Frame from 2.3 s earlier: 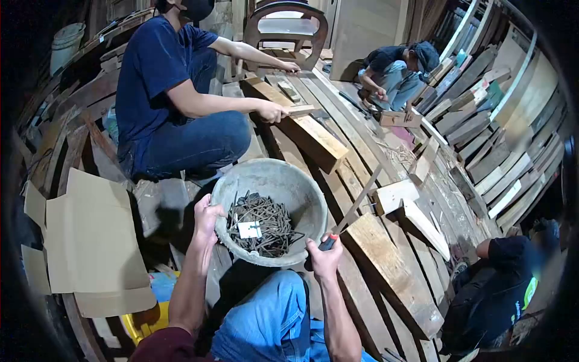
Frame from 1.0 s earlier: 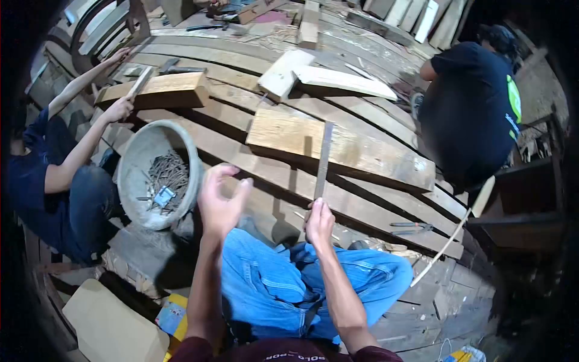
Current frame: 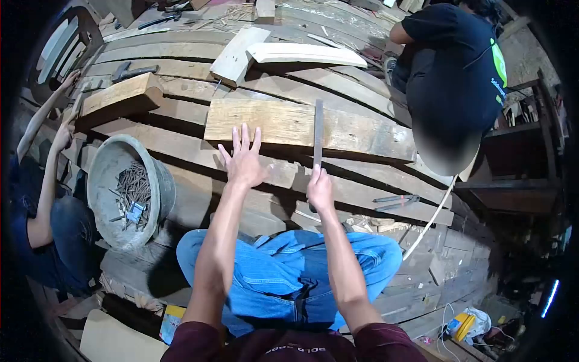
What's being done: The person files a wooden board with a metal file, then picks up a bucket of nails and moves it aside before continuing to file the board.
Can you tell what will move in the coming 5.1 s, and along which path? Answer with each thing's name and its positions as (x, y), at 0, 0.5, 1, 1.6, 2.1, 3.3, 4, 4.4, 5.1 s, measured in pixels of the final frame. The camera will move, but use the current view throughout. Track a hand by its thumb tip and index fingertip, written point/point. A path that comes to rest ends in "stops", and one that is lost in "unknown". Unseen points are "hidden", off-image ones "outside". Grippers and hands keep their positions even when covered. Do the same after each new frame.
metal file with red and black handle: (318, 152) (324, 154) (328, 161) (340, 138) (340, 137) (343, 137) (346, 135) (347, 136) (297, 137)
left hand: (268, 170)/(256, 129) (268, 169)/(258, 129) (270, 170)/(259, 129) (269, 171)/(260, 129) (271, 170)/(259, 128) (307, 164)/(304, 121) unknown
right hand: (316, 168)/(314, 178) (322, 169)/(317, 180) (325, 175)/(322, 182) (339, 149)/(333, 162) (339, 151)/(334, 162) (343, 154)/(336, 167) (345, 154)/(338, 171) (345, 151)/(337, 168) (304, 163)/(309, 158)

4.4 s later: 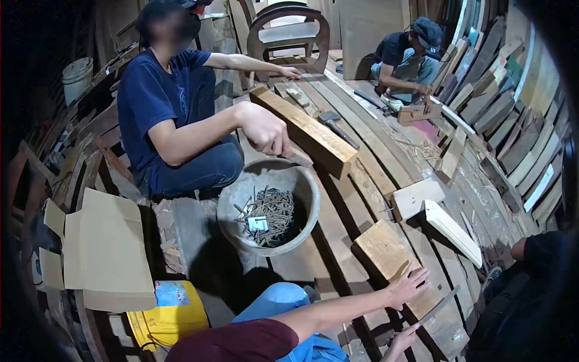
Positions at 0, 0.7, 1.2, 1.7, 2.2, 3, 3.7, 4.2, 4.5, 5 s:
metal file with red and black handle: (430, 314) (405, 292) (409, 287) (411, 289) (404, 302) (417, 300) (414, 303) (400, 310) (398, 310) (406, 300)
left hand: (401, 307)/(428, 279) (377, 287)/(406, 255) (380, 284)/(407, 252) (379, 284)/(405, 252) (381, 284)/(407, 252) (380, 284)/(406, 253) (378, 285)/(405, 254) stops
right hand: (420, 324)/(403, 331) (394, 312)/(397, 311) (391, 302)/(408, 294) (394, 304)/(410, 296) (382, 319)/(400, 311) (399, 313)/(415, 305) (394, 317)/(412, 309) (379, 328)/(396, 320) (382, 322)/(380, 325) (396, 312)/(382, 321)

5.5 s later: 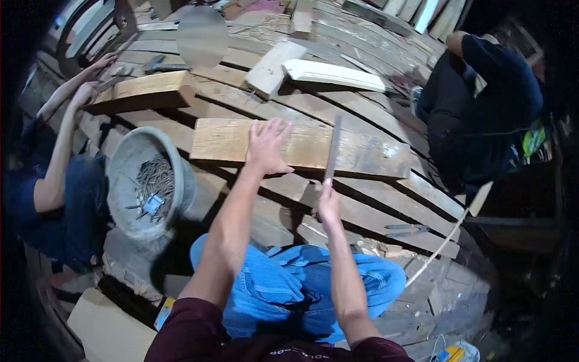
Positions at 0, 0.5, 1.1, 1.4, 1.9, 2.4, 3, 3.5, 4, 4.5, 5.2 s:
metal file with red and black handle: (331, 163) (330, 173) (340, 161) (338, 175) (335, 175) (335, 165) (334, 177) (342, 172) (346, 159) (347, 162) (348, 163)
right hand: (328, 179)/(320, 198) (326, 193)/(312, 206) (338, 177)/(328, 196) (333, 191)/(325, 210) (329, 193)/(323, 212) (329, 180)/(323, 199) (332, 196)/(325, 216) (337, 188)/(324, 206) (343, 176)/(331, 194) (344, 178)/(336, 198) (336, 181)/(333, 195)

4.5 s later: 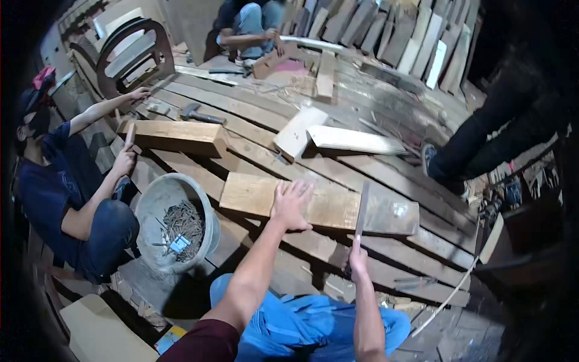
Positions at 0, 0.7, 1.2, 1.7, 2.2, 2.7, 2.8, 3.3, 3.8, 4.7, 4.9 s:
metal file with red and black handle: (360, 223) (361, 224) (360, 224) (361, 223) (360, 226) (356, 236) (356, 234) (363, 233) (358, 235) stops
left hand: (309, 227)/(311, 185) (309, 228)/(312, 186) (309, 228)/(311, 186) (309, 228)/(311, 185) (308, 227)/(311, 186) (308, 229)/(311, 186) (308, 229)/(310, 186) (315, 257)/(313, 214) (330, 264)/(330, 229) (327, 265)/(326, 233) (328, 257)/(324, 233)
right hand: (357, 237)/(348, 255) (349, 240)/(345, 252) (351, 241)/(352, 246) (356, 239)/(347, 248) (356, 240)/(348, 255) (348, 252)/(347, 257) (349, 251)/(352, 254) (359, 248)/(360, 255) (355, 247)/(346, 259) (345, 248)/(346, 257) (345, 250)/(348, 254)

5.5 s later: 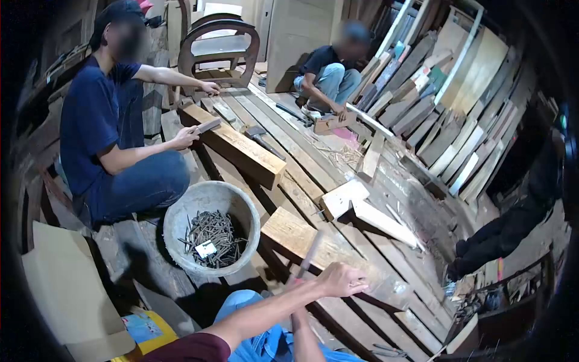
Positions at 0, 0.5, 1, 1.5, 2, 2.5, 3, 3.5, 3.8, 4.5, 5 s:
metal file with red and black handle: (306, 262) (308, 261) (372, 300) (353, 303) (274, 262) (315, 275) (277, 270) (296, 279) (296, 289) (289, 290) (289, 291)
left hand: (365, 287)/(364, 277) (363, 289)/(359, 282) (363, 290)/(361, 280) (363, 291)/(358, 282) (361, 290)/(362, 281) (360, 289)/(360, 280) (359, 287)/(357, 277) (360, 288)/(359, 279) (358, 297)/(356, 288) (355, 303)/(353, 294) (355, 303)/(352, 295)
right hand: (287, 277)/(294, 278) (298, 282)/(306, 280) (360, 314)/(364, 316) (336, 319)/(343, 317) (268, 287)/(280, 273) (304, 309)/(310, 300) (279, 298)/(285, 280) (298, 311)/(302, 300) (302, 323)/(305, 318) (295, 323)/(297, 318) (294, 323)/(296, 318)

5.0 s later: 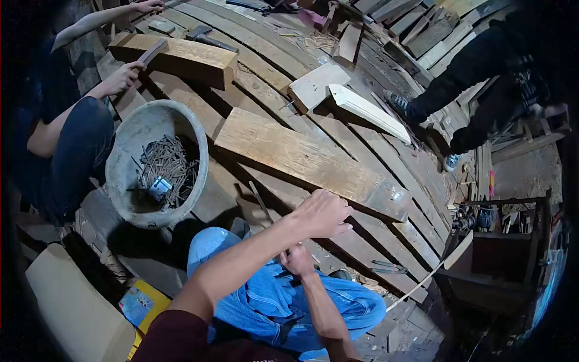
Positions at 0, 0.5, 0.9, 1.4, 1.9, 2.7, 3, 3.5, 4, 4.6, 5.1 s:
metal file with red and black handle: (267, 212) (266, 212) (279, 189) (385, 221) (359, 203) (359, 204) (348, 216) (340, 210) (342, 208) (390, 218) (386, 215)
left hand: (348, 227)/(342, 215) (349, 227)/(342, 214) (358, 225)/(351, 214) (354, 223)/(350, 210) (351, 224)/(348, 208) (327, 228)/(325, 196) (327, 226)/(328, 196) (329, 227)/(331, 195) (327, 230)/(328, 201) stops
right hand: (280, 251)/(282, 243) (280, 250)/(283, 243) (288, 233)/(289, 225) (377, 224)/(371, 225) (352, 221)/(351, 217) (359, 210)/(342, 219) (340, 232)/(334, 235) (339, 229)/(334, 236) (340, 227)/(339, 233) (384, 229)/(372, 240) (380, 223)/(370, 234)

